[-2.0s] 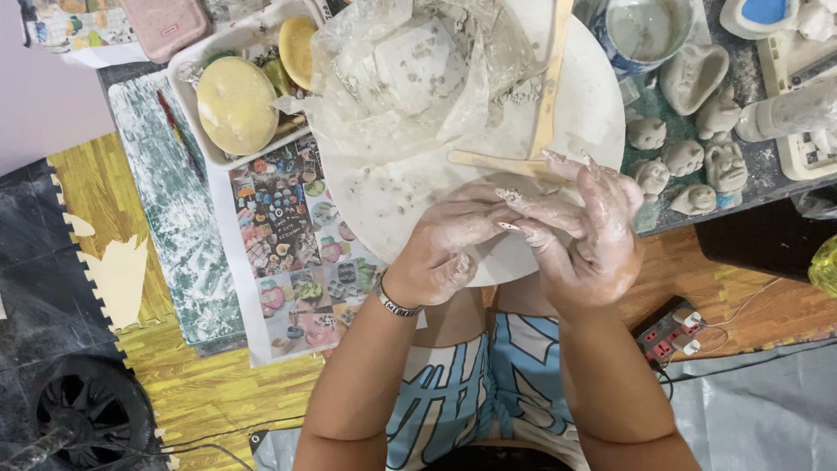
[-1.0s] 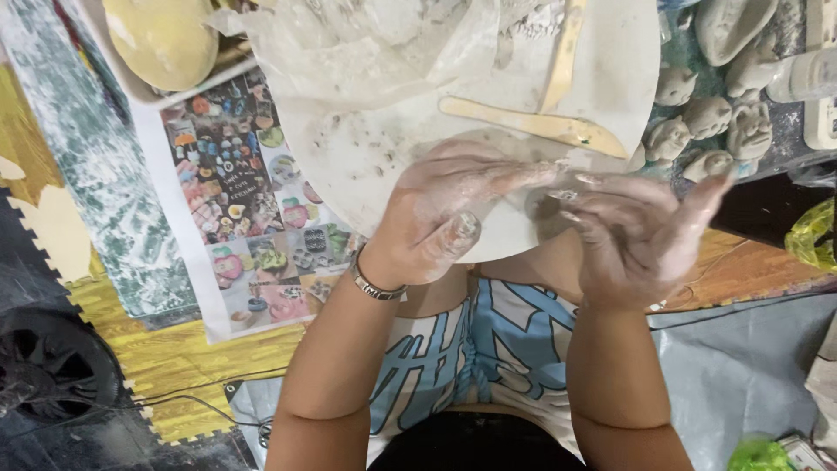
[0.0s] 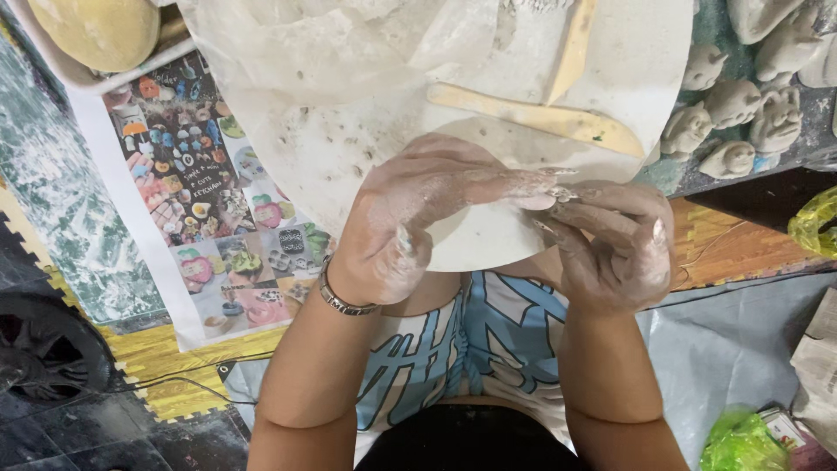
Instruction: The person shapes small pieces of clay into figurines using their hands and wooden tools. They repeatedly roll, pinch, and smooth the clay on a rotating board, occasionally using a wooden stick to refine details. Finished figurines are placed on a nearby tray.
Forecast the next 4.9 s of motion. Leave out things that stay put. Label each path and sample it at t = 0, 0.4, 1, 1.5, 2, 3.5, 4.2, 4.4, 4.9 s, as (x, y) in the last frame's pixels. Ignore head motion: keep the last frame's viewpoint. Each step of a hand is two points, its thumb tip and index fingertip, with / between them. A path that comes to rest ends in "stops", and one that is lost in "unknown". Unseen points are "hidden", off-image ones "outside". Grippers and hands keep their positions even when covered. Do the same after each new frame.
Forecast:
left hand: (422, 245)/(531, 189) (398, 238)/(518, 183) (404, 239)/(518, 181) (408, 237)/(525, 179) (406, 239)/(520, 183) (391, 246)/(505, 188) (386, 241)/(520, 187) (388, 239)/(522, 182) (381, 242)/(521, 183)
right hand: (539, 213)/(662, 220) (535, 225)/(570, 199) (536, 251)/(573, 235) (553, 251)/(577, 210) (561, 262)/(667, 241) (540, 281)/(670, 323) (536, 285)/(651, 318) (536, 288)/(645, 318) (536, 276)/(636, 309)

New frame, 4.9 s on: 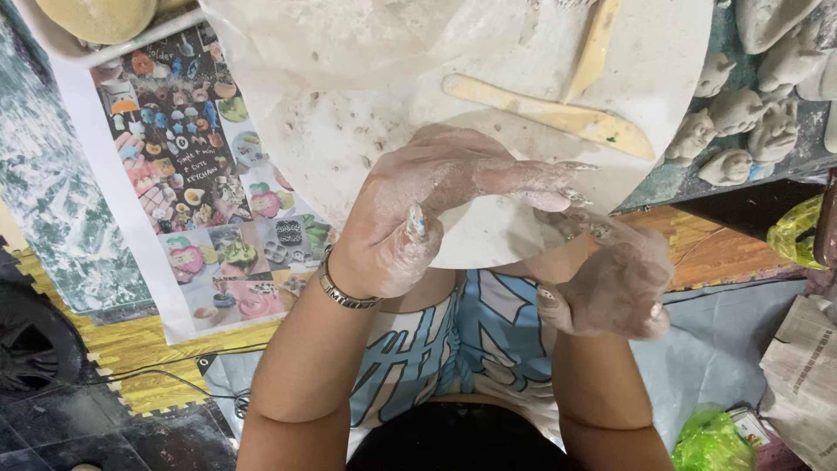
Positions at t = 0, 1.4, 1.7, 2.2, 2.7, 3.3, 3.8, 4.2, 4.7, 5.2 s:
left hand: (421, 227)/(545, 178) (432, 223)/(547, 176) (434, 219)/(549, 178) (424, 214)/(532, 175) (386, 57)/(462, 47) (407, 26)/(481, 17) (430, 15)/outside (427, 13)/outside (423, 21)/outside (460, 81)/(448, 33)
right hand: (541, 275)/(646, 310) (550, 281)/(663, 288) (532, 283)/(637, 284) (541, 285)/(620, 271) (672, 275)/(819, 182) (514, 233)/(633, 215) (513, 233)/(648, 197) (514, 219)/(598, 166) (553, 255)/(679, 229) (626, 358)/(717, 375)

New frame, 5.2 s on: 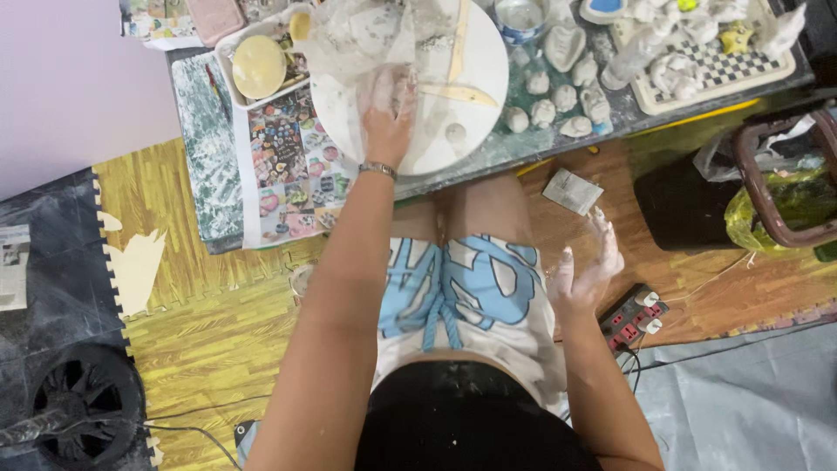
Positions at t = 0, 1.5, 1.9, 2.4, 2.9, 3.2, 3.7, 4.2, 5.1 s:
round white rotating board: (409, 79) (432, 131) (422, 110) (422, 101) stops
left hand: (409, 84)/(402, 69) (408, 148)/(400, 133) (413, 111)/(399, 90) (425, 123)/(407, 86) (424, 127)/(407, 91) (426, 126)/(407, 88) (426, 124)/(402, 85) stops
right hand: (562, 245)/(608, 221) (600, 211)/(631, 178) (486, 168)/(505, 126) (469, 171)/(473, 128) (461, 172)/(465, 138) (472, 179)/(491, 130) (459, 183)/(497, 129) (465, 184)/(499, 137) (449, 200)/(468, 160)

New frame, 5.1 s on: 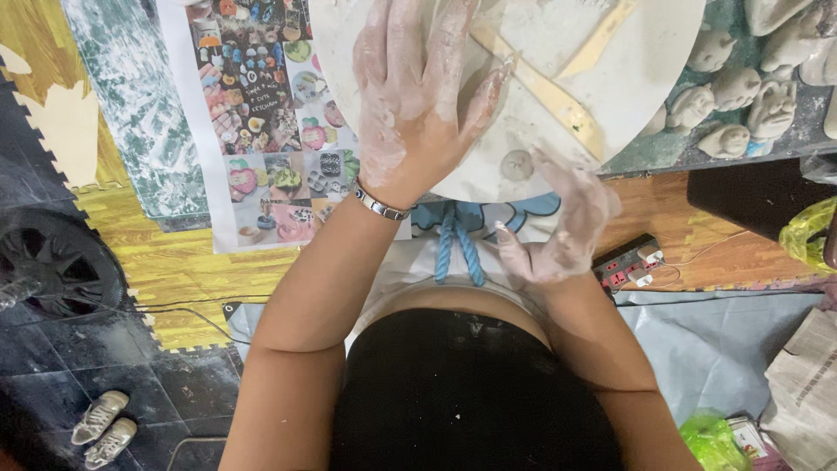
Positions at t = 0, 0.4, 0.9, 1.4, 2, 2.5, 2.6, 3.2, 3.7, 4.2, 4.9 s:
wooden modeling knife with curved blade: (539, 86) (539, 86) (539, 86) (539, 86) (539, 86) (550, 64) (573, 89) (562, 62) stops
wooden modeling stick with angled tip: (598, 38) (598, 38) (598, 38) (598, 38) (598, 38) (598, 38) (598, 38) (598, 38) (598, 38) outside (707, 41)
round white rotating board: (505, 46) (505, 46) (505, 46) (505, 46) (505, 46) (505, 46) (505, 46) (516, 33) stops
left hand: (488, 79)/outside (492, 82)/outside (491, 85)/(462, 8) (497, 100)/(479, 2) (505, 93)/outside (496, 94)/(474, 14) (498, 102)/(476, 15) (504, 129)/(522, 57) (507, 141)/(539, 76) (512, 154)/(543, 83) (516, 156)/(544, 86)
right hand: (497, 222)/(561, 225) (483, 225)/(535, 227) (496, 232)/(559, 250) (588, 198)/(638, 197) (594, 150)/(638, 77) (593, 119)/(604, 95) (595, 124)/(606, 95) outside (624, 23)/outside (689, 16)/outside (713, 51)/(767, 4)

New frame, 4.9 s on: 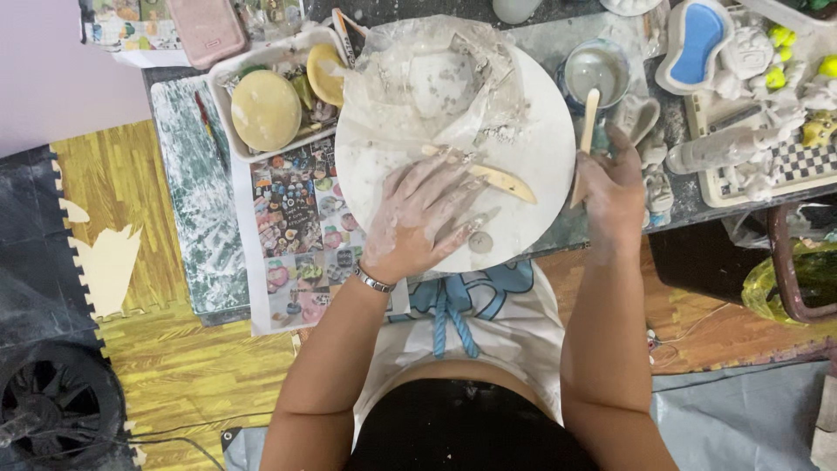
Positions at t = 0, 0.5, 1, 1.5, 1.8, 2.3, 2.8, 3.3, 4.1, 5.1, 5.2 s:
wooden modeling stick with angled tip: (585, 147) (619, 225) (593, 241) (613, 235) (622, 229) (596, 225) (589, 224) (588, 224) (587, 225) (595, 226) (598, 226)
left hand: (470, 225)/(478, 180) (520, 266)/(516, 192) (515, 261)/(511, 189) (517, 259)/(516, 189) (517, 262)/(515, 188) (513, 260)/(510, 191) (510, 262)/(509, 192) (510, 260)/(509, 200) (508, 263)/(512, 215) stops
right hand: (588, 152)/(615, 124) (593, 231)/(582, 219) (552, 245)/(542, 238) (570, 246)/(558, 238) (572, 236)/(574, 229) (550, 217)/(547, 218) (542, 215)/(536, 227) (540, 213)/(535, 228) (543, 216)/(537, 228) (552, 212)/(544, 227) (555, 213)/(545, 226)

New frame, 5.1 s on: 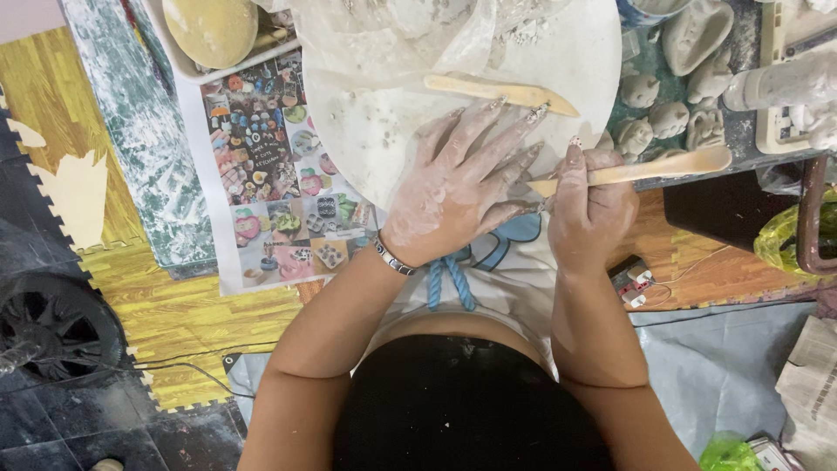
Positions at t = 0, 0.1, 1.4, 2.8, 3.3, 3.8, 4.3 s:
wooden modeling stick with angled tip: (630, 173) (634, 173) (639, 164) (620, 123) (633, 160) (631, 171) (646, 174)
left hand: (519, 212)/(526, 153) (519, 212)/(527, 152) (522, 213)/(533, 150) (515, 204)/(520, 144) (517, 211)/(511, 175) (509, 199)/(507, 183) (505, 194)/(516, 176)
right hand: (578, 154)/(566, 172) (582, 155)/(568, 171) (586, 151)/(575, 167) (563, 146)/(558, 149) (567, 173)/(570, 166) (570, 177)/(576, 170) (587, 179)/(595, 170)

